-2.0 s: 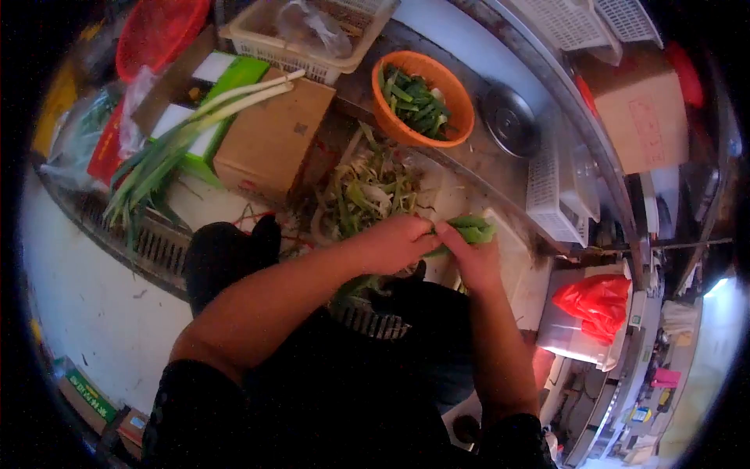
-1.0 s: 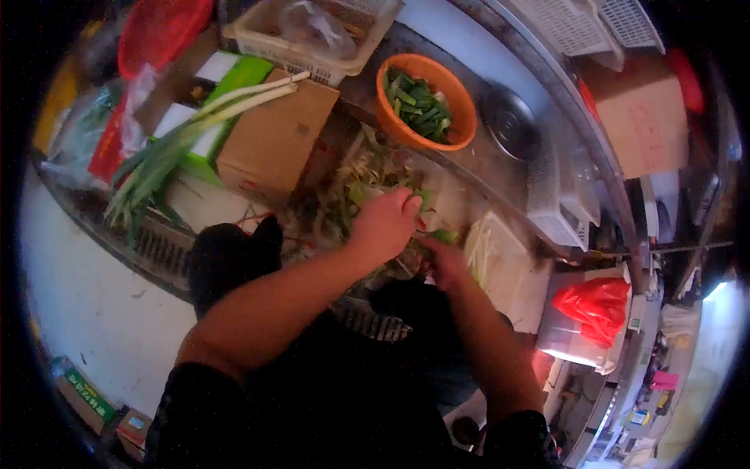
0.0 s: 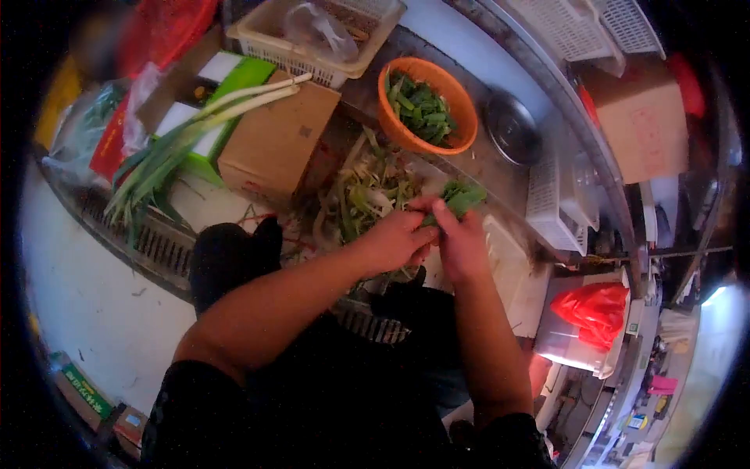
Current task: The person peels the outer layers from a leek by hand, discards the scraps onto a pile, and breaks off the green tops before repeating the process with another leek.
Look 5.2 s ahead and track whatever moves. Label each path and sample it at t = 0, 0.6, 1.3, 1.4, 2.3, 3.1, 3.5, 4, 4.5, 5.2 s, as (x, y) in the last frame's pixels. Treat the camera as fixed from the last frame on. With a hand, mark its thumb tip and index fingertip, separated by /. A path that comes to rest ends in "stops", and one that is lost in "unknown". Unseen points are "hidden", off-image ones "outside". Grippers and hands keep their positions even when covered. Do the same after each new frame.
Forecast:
bunch of green leek leaves: (438, 212) (432, 228) (400, 220) (402, 220) (434, 231) (453, 230) (457, 235) (448, 230) (419, 107) (419, 107)
thick leek: (205, 124) (205, 124) (205, 124) (205, 124) (205, 124) (205, 124) (205, 124) (205, 124) (205, 124) (212, 138)
left hand: (435, 235)/(432, 238) (415, 252)/(414, 246) (407, 177)/(411, 187) (408, 183)/(408, 189) (426, 287)/(412, 282) (431, 252)/(428, 262) (419, 295)/(405, 293) (389, 299)/(380, 293) (380, 233)/(374, 216) (206, 146)/(208, 138)
right hand: (448, 194)/(432, 200) (430, 218)/(427, 222) (404, 202)/(398, 205) (387, 221)/(385, 215) (432, 222)/(432, 247) (476, 213)/(468, 212) (455, 230)/(453, 246) (457, 208)/(445, 210) (429, 218)/(429, 214) (463, 280)/(463, 277)

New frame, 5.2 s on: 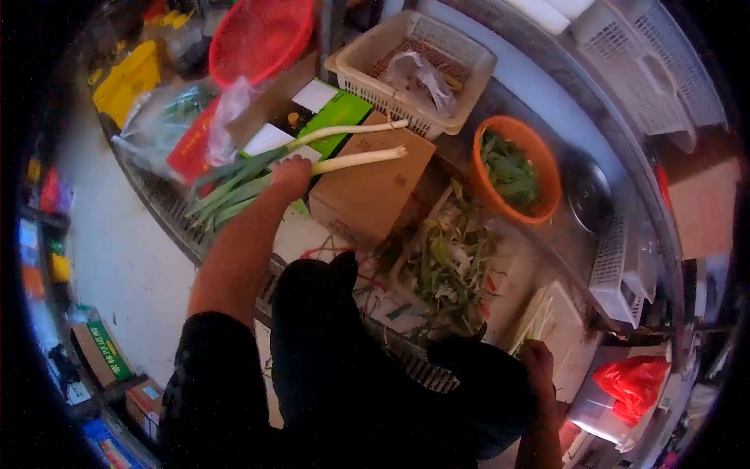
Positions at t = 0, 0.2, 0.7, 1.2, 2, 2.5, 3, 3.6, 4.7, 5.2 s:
thick leek: (307, 170) (320, 163) (523, 303) (527, 305) (529, 316) (526, 311) (509, 298) (520, 313) (517, 315) (492, 332)
peeled outer leek layer: hidden hidden hidden hidden hidden hidden hidden hidden (513, 360) (646, 320)
left hand: (300, 177)/(301, 169) (326, 174)/(331, 157) (559, 309)/(564, 298) (511, 339)/(525, 292) (500, 337)/(512, 307) (500, 333)/(510, 301) (493, 326)/(495, 292) (499, 335)/(514, 306) (500, 344)/(498, 322) (470, 344)/(467, 331)
right hand: (525, 348)/(525, 345) (510, 349)/(510, 344) (484, 349)/(506, 325) (526, 327)/(545, 315) (536, 320)/(547, 302) (524, 319)/(547, 296) (661, 327)/(662, 327) (517, 326)/(524, 318) (532, 325)/(538, 310) (685, 302)/(681, 286)

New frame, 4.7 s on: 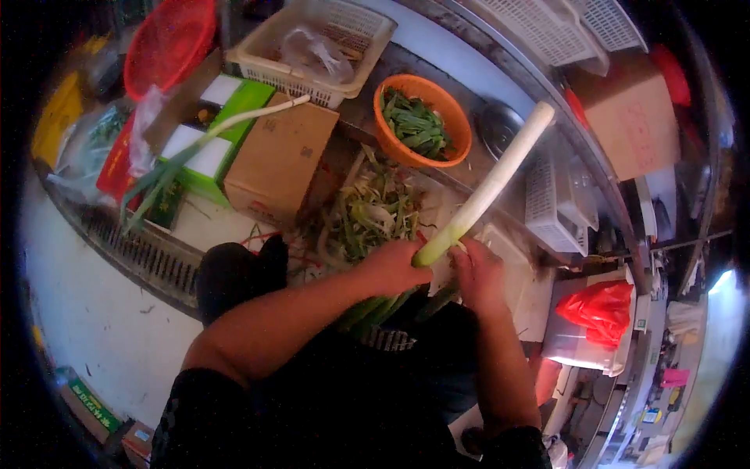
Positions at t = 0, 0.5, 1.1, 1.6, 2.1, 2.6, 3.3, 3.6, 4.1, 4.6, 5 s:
thick leek: (436, 246) (420, 273) (415, 250) (421, 263) (433, 272) (429, 268) (426, 251) (428, 269) (434, 281) (432, 283) (411, 277)
peeled outer leek layer: (445, 293) (586, 232) (544, 245) hidden hidden hidden hidden hidden hidden hidden hidden
left hand: (428, 280)/(422, 259) (401, 289)/(396, 278) (400, 281)/(389, 267) (408, 287)/(394, 271) (429, 291)/(424, 269) (428, 284)/(418, 265) (438, 259)/(428, 251) (440, 271)/(434, 280) (443, 285)/(428, 300) (439, 285)/(423, 302) (422, 234)/(436, 284)
right hand: (455, 253)/(458, 238) (624, 206)/(616, 193) (573, 220)/(568, 209) (541, 221)/(546, 180) (536, 227)/(538, 225) (527, 228)/(536, 234) (588, 243)/(578, 243) (526, 222)/(529, 201) (531, 220)/(534, 204) (552, 228)/(540, 207) (557, 222)/(547, 209)

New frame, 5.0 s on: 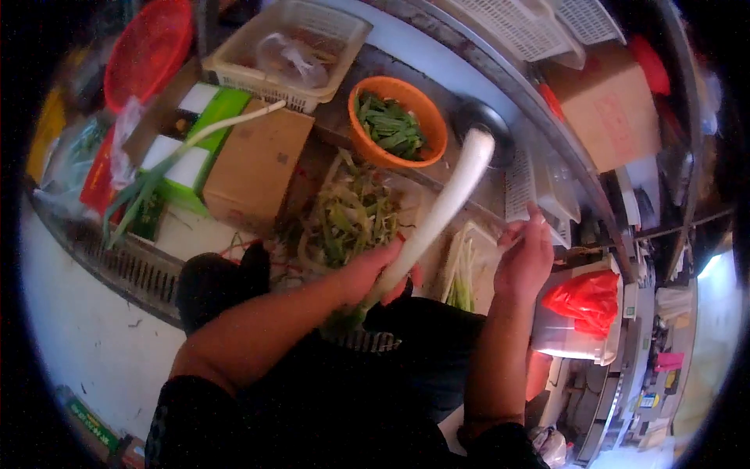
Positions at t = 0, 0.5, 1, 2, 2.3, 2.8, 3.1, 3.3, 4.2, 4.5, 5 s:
thick leek: (387, 279) (371, 233) (364, 224) (367, 225) (374, 239) (370, 221) (367, 208) (360, 203) (328, 218) (357, 196) (372, 210)
left hand: (395, 235)/(412, 285) (379, 192)/(387, 203) (358, 172)/(369, 180) (396, 217)/(390, 220) (404, 252)/(396, 251) (377, 185)/(383, 183) (384, 206)/(384, 199) (387, 210)/(384, 207) (328, 199)/(369, 195) (376, 195)/(384, 191) (390, 229)/(389, 222)
right hand: (533, 217)/(522, 205) (360, 287)/(378, 260) (365, 279)/(386, 237) (353, 275)/(366, 261) (359, 299)/(370, 287) (364, 264)/(382, 249) (365, 258)/(379, 234) (358, 262)/(371, 238) (366, 280)/(366, 258) (354, 271)/(363, 243) (362, 290)/(363, 265)

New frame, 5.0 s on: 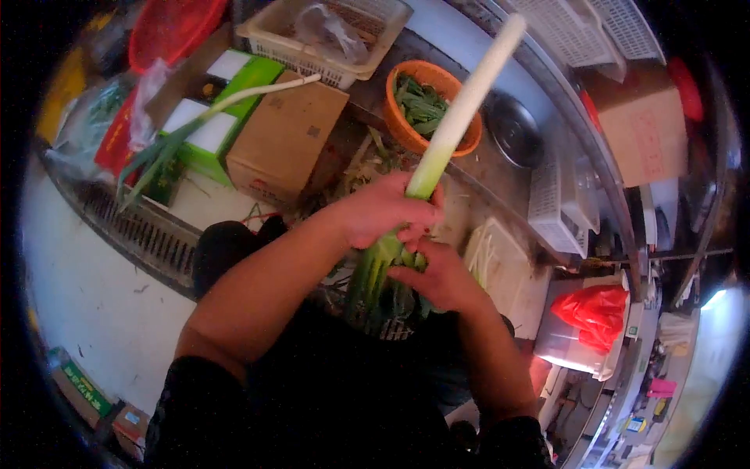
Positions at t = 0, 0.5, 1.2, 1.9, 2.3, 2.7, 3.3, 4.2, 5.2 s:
thick leek: (417, 193) (419, 183) (413, 185) (393, 158) (359, 139) (359, 139) (349, 134) (366, 141) (349, 128)
bunch of green leek leaves: (408, 263) (410, 271) (415, 249) (419, 255) (391, 256) (390, 250) (385, 273) (388, 291) (409, 274)
left hand: (439, 216)/(436, 208) (435, 205)/(435, 195) (439, 198)/(430, 188) (422, 177)/(413, 165) (383, 137)/(376, 139) (395, 139)/(385, 140) (373, 122)/(364, 136) (394, 142)/(385, 154) (379, 128)/(373, 130)
right hand: (395, 277)/(398, 250) (406, 288)/(407, 261) (399, 255)/(410, 231) (403, 265)/(404, 241) (360, 261)/(371, 242) (369, 251)/(388, 233) (367, 277)/(382, 252) (376, 302)/(392, 277) (404, 249)/(399, 237)

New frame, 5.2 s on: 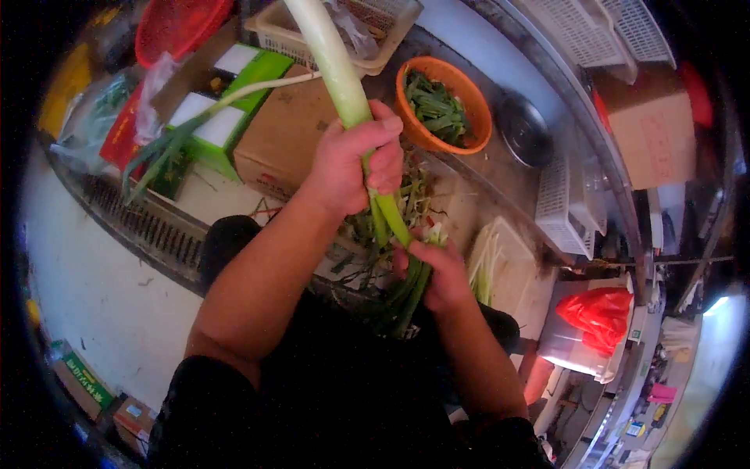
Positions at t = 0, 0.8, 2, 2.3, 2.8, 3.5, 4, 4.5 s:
thick leek: (359, 123) (309, 90) (644, 294) (529, 328) (515, 281) hidden hidden hidden
bunch of green leek leaves: (417, 272) (403, 287) (595, 325) (511, 386) (532, 317) (479, 226) (464, 224) (456, 255)
left hand: (390, 124)/(384, 126) (339, 80)/(340, 90) (430, 242)/(434, 217) (427, 247)/(426, 228) (426, 250)/(423, 235) (472, 272)/(473, 210) (447, 256)/(450, 211) (454, 287)/(474, 256)
right hand: (413, 247)/(407, 234) (386, 284)/(387, 277) (611, 315)/(622, 300) (513, 359)/(517, 351) (526, 292)/(526, 288) (467, 222)/(480, 196) (458, 205)/(468, 194) (448, 258)/(459, 230)

